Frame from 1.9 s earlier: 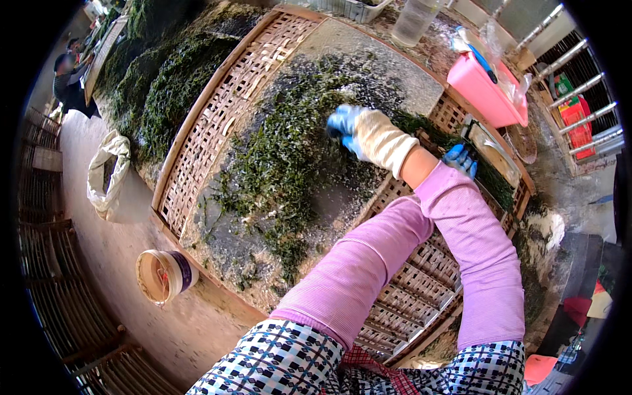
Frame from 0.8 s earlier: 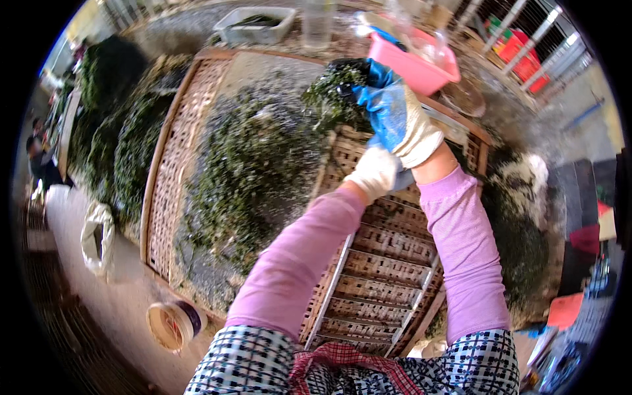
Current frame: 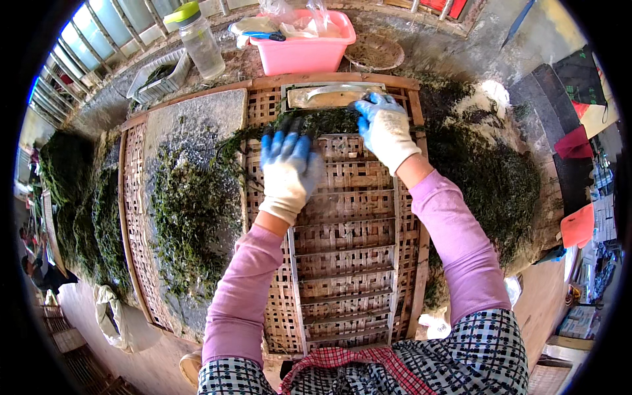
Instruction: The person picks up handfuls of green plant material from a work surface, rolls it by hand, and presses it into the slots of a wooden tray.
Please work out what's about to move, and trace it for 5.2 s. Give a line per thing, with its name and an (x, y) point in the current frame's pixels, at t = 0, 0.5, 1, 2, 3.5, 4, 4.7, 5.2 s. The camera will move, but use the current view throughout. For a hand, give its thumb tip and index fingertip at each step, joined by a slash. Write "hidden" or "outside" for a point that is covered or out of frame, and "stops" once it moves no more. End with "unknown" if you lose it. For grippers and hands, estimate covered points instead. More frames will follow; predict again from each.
handful of green seaweed scraps: (328, 121) (336, 119) (343, 118) (342, 113) (334, 117) (326, 117) stops
left hand: (312, 150)/(310, 132) (311, 140)/(303, 126) (332, 141)/(325, 126) (356, 142)/(342, 129) (339, 139)/(316, 128) (296, 130)/(274, 108) (325, 76)/(319, 66) (295, 140)/(284, 122)
right hand: (367, 118)/(360, 107) (362, 137)/(363, 121) (366, 126)/(354, 110) (375, 115)/(368, 103) (377, 113)/(367, 101) (358, 133)/(346, 98) (330, 85)/(320, 73) (340, 131)/(319, 111)

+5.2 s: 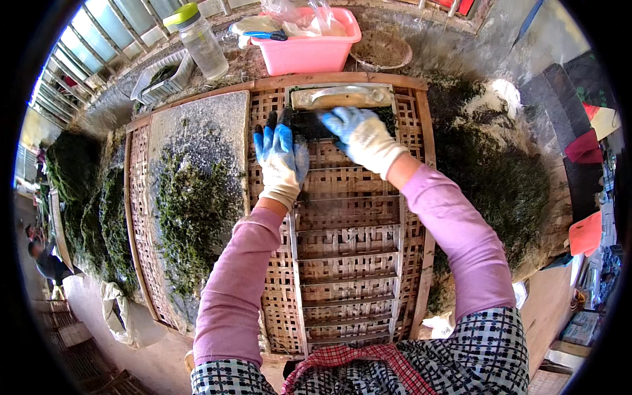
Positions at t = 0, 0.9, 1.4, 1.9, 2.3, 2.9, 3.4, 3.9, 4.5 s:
wooden pressing trowel with handle: (341, 97) (327, 97) (334, 124) (343, 123) stops
bundle of long green seaweed strands: hidden hidden hidden hidden (450, 181) (519, 174) (527, 185) (527, 242) (530, 235)
left hand: (296, 144)/(285, 126) (310, 150)/(286, 125) (304, 143)/(278, 120) (359, 190)/(343, 166) (354, 207)/(349, 180) (354, 207)/(349, 180) (363, 200)/(354, 176) (505, 187)/(501, 167) (520, 274)/(516, 263)
right hand: (342, 135)/(321, 114) (336, 100)/(345, 92) (377, 138)/(383, 118) (458, 255)/(475, 231) (465, 204)/(464, 173) (553, 169)/(546, 149) (565, 163)/(567, 134) (552, 257)/(555, 213) (542, 225)/(531, 196)

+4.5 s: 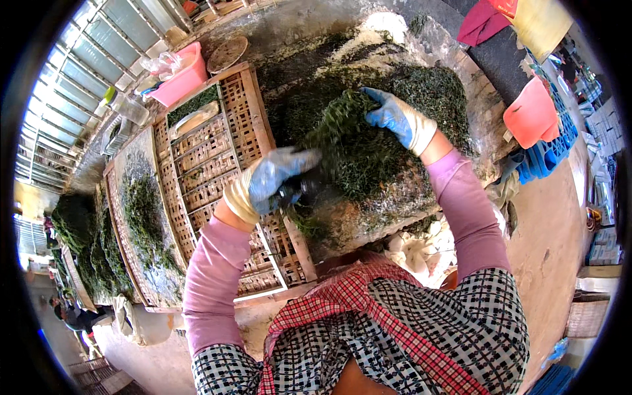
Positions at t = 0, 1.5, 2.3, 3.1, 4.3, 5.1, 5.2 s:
bundle of long green seaweed strands: (338, 123) (412, 120) (121, 163) (158, 144) (166, 151) (150, 159) (150, 159)
handful of green seaweed scraps: hidden hidden hidden hidden hidden (122, 198) (119, 184)
left hand: (311, 164)/(320, 158) (310, 122)/(304, 136) (170, 159)/(175, 166) (203, 159)/(194, 146) (192, 154)/(196, 138) (213, 152)/(209, 141) (219, 150)/(212, 140)
right hand: (363, 108)/(353, 90) (361, 104)/(350, 94) (223, 128)/(228, 130) (242, 111)/(248, 105) (159, 197)/(145, 195) (126, 199)/(118, 193) (122, 186)/(116, 177)

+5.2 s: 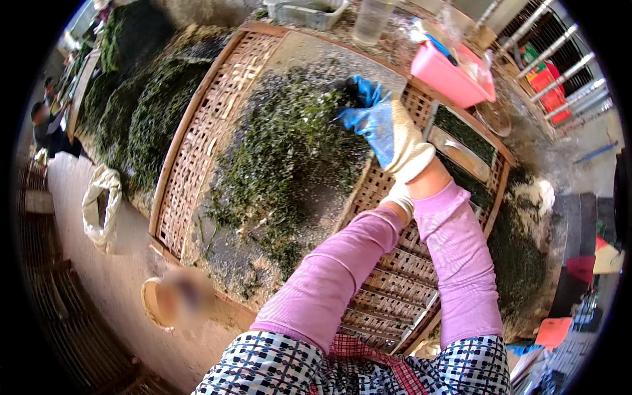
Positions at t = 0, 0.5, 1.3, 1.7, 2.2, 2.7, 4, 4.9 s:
bundle of long green seaweed strands: (468, 184) (468, 184) (463, 180) (461, 179) (448, 172) (456, 175) (444, 171) (430, 160)
handful of green seaweed scraps: (334, 101) (475, 147) (451, 175) (448, 175) (440, 170) (449, 173) (442, 169) (431, 161)
left hand: (434, 191)/(431, 171) (418, 197)/(424, 177) (435, 190)/(432, 174) (434, 184)/(432, 171) (467, 214)/(465, 190) (445, 191)/(434, 168) (439, 202)/(426, 174) (424, 175)/(420, 148)
right hand: (341, 113)/(338, 84) (476, 151)/(479, 136) (460, 202)/(461, 186) (452, 201)/(453, 183) (480, 193)/(484, 185) (464, 182)/(466, 168) (467, 186)/(461, 171) (444, 166)/(444, 157)

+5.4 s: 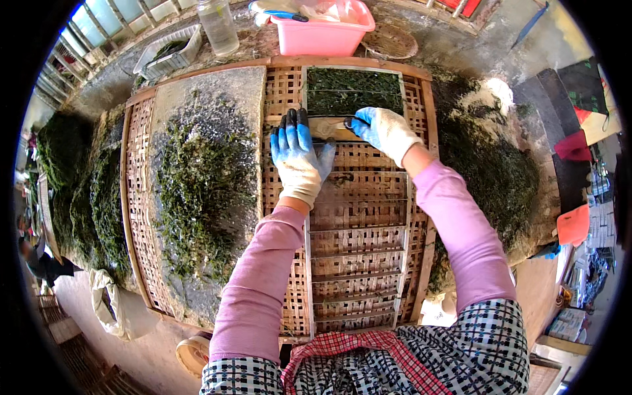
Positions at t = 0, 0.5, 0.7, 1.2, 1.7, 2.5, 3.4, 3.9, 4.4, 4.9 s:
wooden pressing trowel with handle: (344, 128) (358, 125) stops
bundle of long green seaweed strands: hidden hidden hidden (444, 136) (444, 138) (515, 145) (516, 203) (517, 200) (548, 193) (574, 176)
left hand: (327, 143)/(298, 114) (326, 140)/(296, 122) (314, 141)/(285, 123) (302, 143)/(282, 123) (301, 144)/(286, 125) (311, 137)/(291, 119) (514, 240)/(516, 210) (553, 194)/(547, 193) (576, 177)/(570, 177) (602, 150)/(592, 140)
right hand: (353, 125)/(360, 119) (452, 182)/(456, 176) (436, 192)/(446, 173) (444, 145)/(452, 129) (449, 149)/(454, 134) (536, 145)/(538, 132) (512, 177)/(505, 169) (515, 190)/(502, 178) (516, 218)/(531, 198) (479, 193)/(468, 185)

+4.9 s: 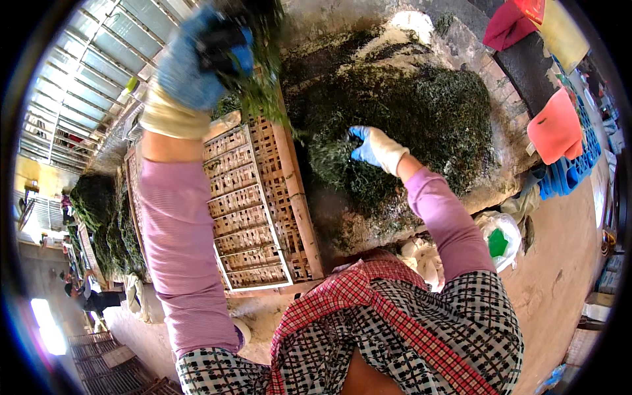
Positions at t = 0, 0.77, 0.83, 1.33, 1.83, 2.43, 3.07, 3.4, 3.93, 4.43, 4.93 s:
bundle of long green seaweed strands: (259, 54) (353, 117) (350, 119) (345, 50) (190, 23) (306, 196) (215, 159) (204, 156) (234, 146) (217, 150) (249, 137)
left hand: (215, 8)/(232, 8) (309, 81)/(328, 86) (308, 88)/(326, 95) outside outside (277, 178)/(289, 184) (189, 170)/(205, 169) (175, 159)/(175, 154) (224, 171)/(215, 156) (224, 169)/(214, 154) (223, 163)/(227, 154)
right hand: (354, 133)/(353, 130) (390, 101)/(395, 91) (388, 118)/(391, 107) (362, 152)/(354, 135) (388, 140)/(386, 132) (307, 157)/(284, 164) (239, 146)/(246, 137) (231, 145)/(238, 135) (270, 124)/(278, 117) (227, 146)/(229, 138) (176, 191)/(170, 182)

